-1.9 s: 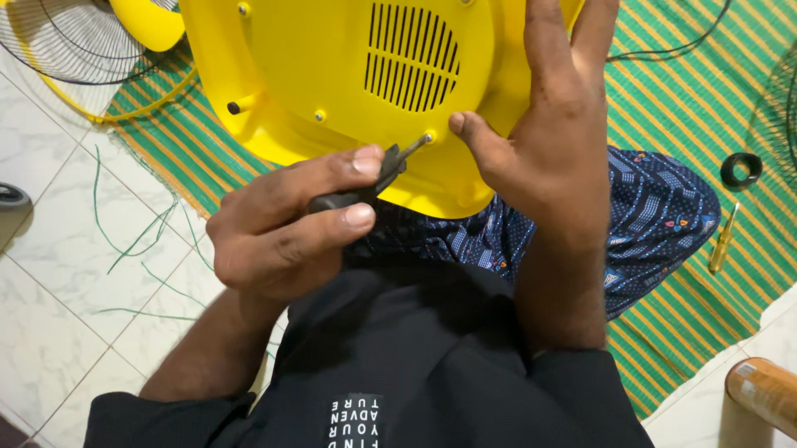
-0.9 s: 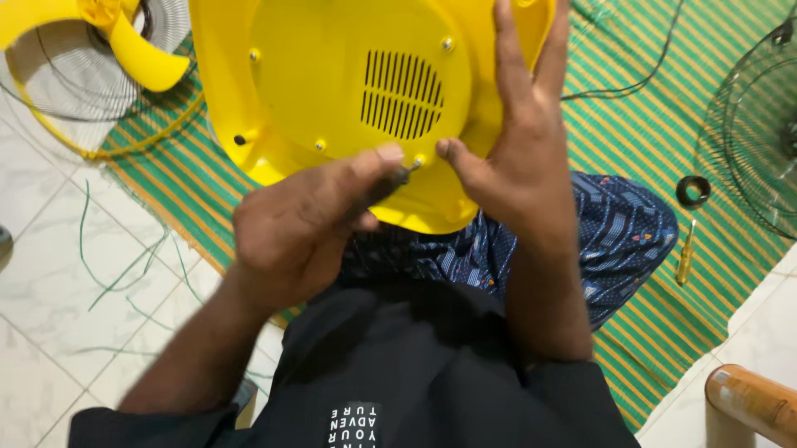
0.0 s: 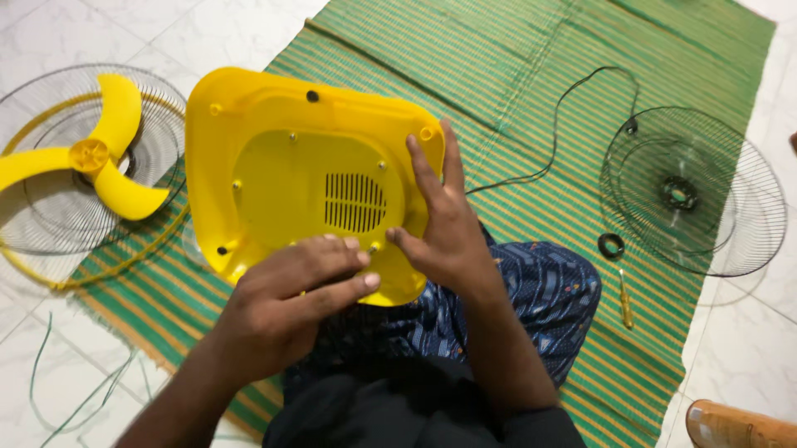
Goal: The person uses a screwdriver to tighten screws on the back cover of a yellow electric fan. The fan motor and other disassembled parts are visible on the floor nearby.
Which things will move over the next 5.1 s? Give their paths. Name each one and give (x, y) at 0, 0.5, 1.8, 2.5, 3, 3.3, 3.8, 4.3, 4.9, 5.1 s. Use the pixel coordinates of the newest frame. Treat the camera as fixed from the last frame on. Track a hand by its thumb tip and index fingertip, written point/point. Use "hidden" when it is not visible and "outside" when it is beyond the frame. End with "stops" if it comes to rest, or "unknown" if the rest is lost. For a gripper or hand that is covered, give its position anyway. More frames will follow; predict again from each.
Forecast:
yellow fan base with attached motor: (314, 184) (315, 189) (321, 176) (285, 201) (253, 185) (260, 180) (262, 176) (264, 177) (261, 166) (261, 164)
black-handled screwdriver: (339, 273) (314, 273) (362, 252) (146, 291) (97, 232) (125, 210) (142, 208) (138, 202) (171, 173) (178, 175)
left hand: (347, 300)/(370, 279) (336, 320)/(335, 308) (370, 346)/(383, 341) (157, 347)/(119, 344) (72, 245)/(45, 253) (94, 219)/(68, 221) (104, 214)/(85, 217) (87, 208)/(77, 212) (148, 182)/(110, 192) (149, 182)/(114, 194)
right hand: (388, 232)/(412, 134) (386, 234)/(404, 146) (388, 235)/(405, 151) (331, 248)/(314, 166) (279, 208)/(255, 137) (286, 201)/(268, 136) (286, 193)/(276, 133) (287, 187)/(285, 136) (292, 168)/(280, 132) (288, 164)/(277, 129)

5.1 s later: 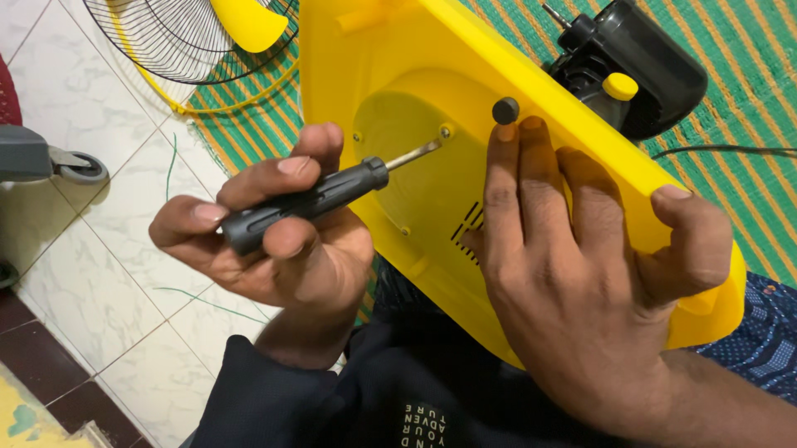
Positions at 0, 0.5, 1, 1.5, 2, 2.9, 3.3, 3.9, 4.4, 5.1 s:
yellow fan base with attached motor: (467, 180) (467, 185) (466, 185) (477, 190) (488, 188) (483, 188) (471, 196) (467, 190) (461, 191) (471, 195)
black-handled screwdriver: (330, 193) (336, 189) (339, 198) (393, 200) (403, 202) (279, 191) (310, 183) (326, 198) (335, 204) (385, 194)
left hand: (289, 235)/(225, 209) (289, 225)/(218, 202) (315, 231)/(232, 218) (316, 287)/(302, 258) (261, 353)/(323, 307) (143, 291)/(166, 226) (230, 228)/(226, 191) (248, 264)/(226, 228) (252, 293)/(244, 249) (210, 347)/(312, 311)
right hand: (515, 198)/(527, 123) (513, 199)/(527, 125) (524, 203)/(526, 127) (536, 200)/(536, 131) (557, 219)/(548, 143) (509, 226)/(536, 144) (489, 235)/(525, 141) (486, 237)/(519, 139) (482, 231)/(512, 141) (520, 226)/(525, 160)

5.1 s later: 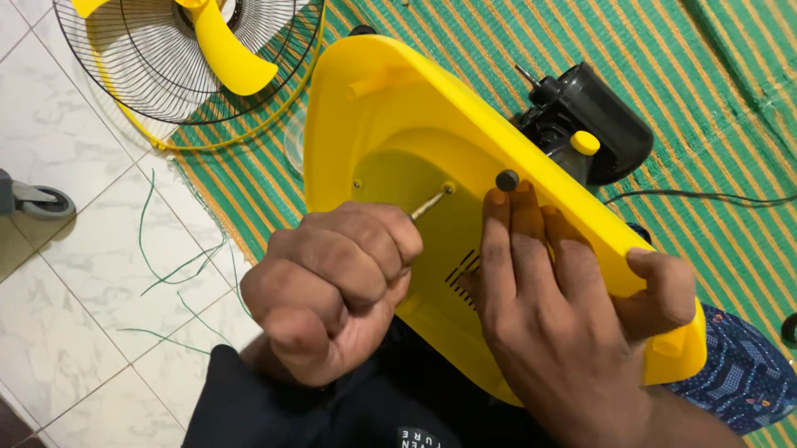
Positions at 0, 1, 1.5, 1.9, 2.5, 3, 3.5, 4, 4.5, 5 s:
yellow fan base with attached motor: (470, 224) (467, 237) (465, 236) (475, 224) (466, 231) (454, 234) (450, 229) (455, 228) (460, 230) (461, 223)
black-handled screwdriver: (413, 215) (343, 284) (385, 257) (409, 219) (281, 251) (357, 245) (364, 238) (366, 232) (370, 225) (349, 233)
left hand: (269, 339)/(339, 318) (267, 371)/(293, 263) (278, 343)/(327, 331) (278, 289)/(302, 310) (253, 335)/(268, 285) (208, 274)/(271, 287) (216, 270)/(274, 280) (215, 266)/(270, 276) (203, 235)/(264, 242) (200, 263)/(255, 255)
right hand: (511, 252)/(515, 196) (466, 278)/(504, 199) (481, 260)/(506, 207) (494, 268)/(513, 208) (470, 271)/(498, 197) (456, 278)/(487, 200) (459, 271)/(488, 196) (466, 269)/(492, 197) (470, 263)/(497, 195) (478, 257)/(500, 201)

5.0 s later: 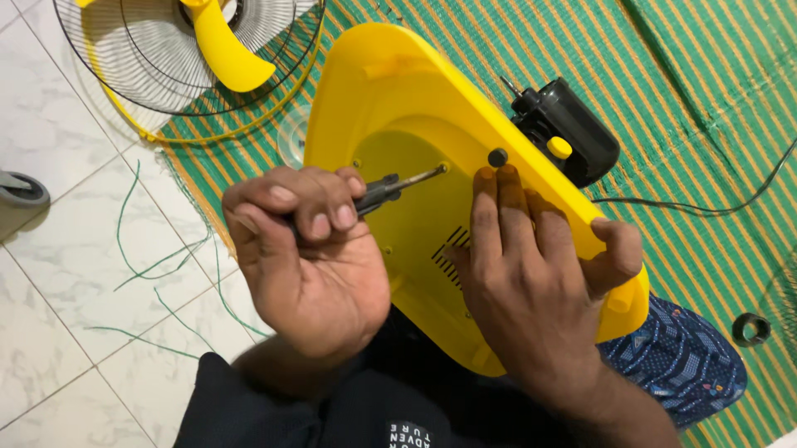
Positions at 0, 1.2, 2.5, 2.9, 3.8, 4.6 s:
yellow fan base with attached motor: (458, 203) (465, 222) (465, 214) (464, 216) (469, 206) (476, 205)
black-handled screwdriver: (367, 198) (409, 205) (346, 278) (347, 274) (358, 269) (390, 247)
left hand: (237, 216)/(285, 213) (327, 289)/(365, 268) (282, 293)/(300, 284) (278, 293)/(298, 284) (304, 310)/(314, 290) (398, 338)/(405, 316)
right hand: (473, 234)/(493, 182) (485, 247)/(508, 189) (444, 289)/(492, 184) (443, 289)/(491, 184) (448, 284)/(502, 191) (458, 282)/(509, 194)

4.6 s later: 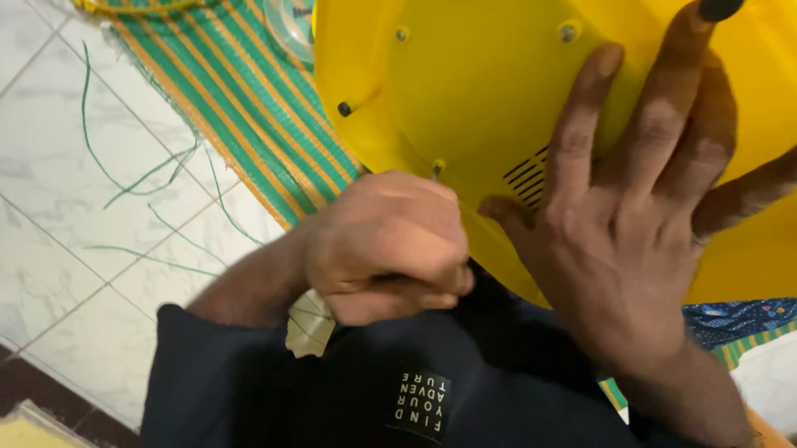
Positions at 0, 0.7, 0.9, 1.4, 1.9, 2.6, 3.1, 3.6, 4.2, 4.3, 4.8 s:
yellow fan base with attached motor: (548, 106) (553, 110) (557, 115) (550, 107) (571, 131) (567, 125) (565, 127) (533, 95) (524, 115) (527, 111) (547, 117)
black-handled screwdriver: (436, 178) (383, 240) (393, 237) (414, 220) (361, 233) (355, 216) (367, 235) (386, 252) (395, 244) (407, 254) (402, 227)
left hand: (450, 307)/(461, 280) (375, 314)/(348, 247) (378, 295)/(357, 246) (402, 322)/(428, 303) (348, 266)/(303, 230) (333, 241)/(296, 205) (362, 263)/(331, 233) (375, 272)/(356, 256) (376, 285)/(372, 275) (389, 305)/(393, 290) (378, 348)/(386, 316)
right hand: (506, 212)/(612, 88) (503, 210)/(614, 75) (496, 210)/(612, 72) (498, 208)/(617, 72) (453, 219)/(570, 83) (454, 216)/(563, 77) (458, 216)/(558, 80) (458, 206)/(540, 72) (456, 211)/(546, 79) (460, 204)/(549, 73) (442, 201)/(549, 83)

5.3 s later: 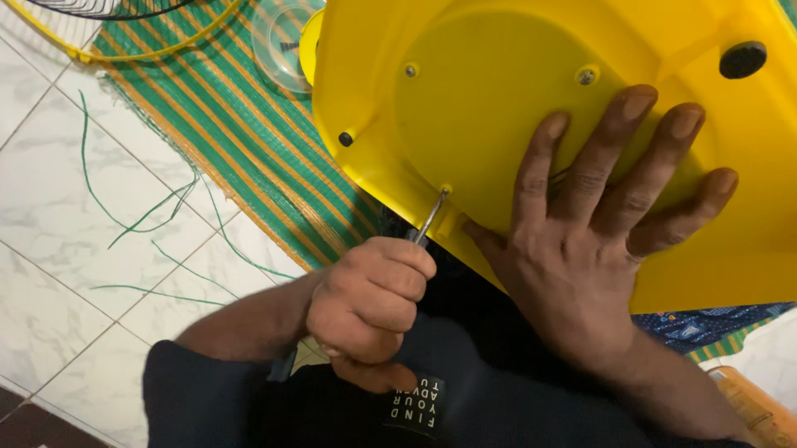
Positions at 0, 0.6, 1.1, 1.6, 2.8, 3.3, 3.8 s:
yellow fan base with attached motor: (548, 143) (548, 135) (546, 134) (546, 135) (566, 132) (573, 139) (574, 138)
black-handled screwdriver: (417, 239) (320, 182) (345, 129) (353, 127) (411, 86) (320, 155) (320, 157)
left hand: (414, 383)/(375, 336) (201, 326)/(265, 288) (238, 280)/(285, 235) (241, 276)/(287, 237) (318, 284)/(338, 222) (285, 225)/(234, 160) (294, 189)/(224, 148)
right hand: (468, 220)/(561, 118) (484, 222)/(567, 116) (491, 207)/(573, 112) (494, 208)/(570, 109) (510, 203)/(570, 112) (500, 219)/(577, 121) (500, 222)/(580, 121)

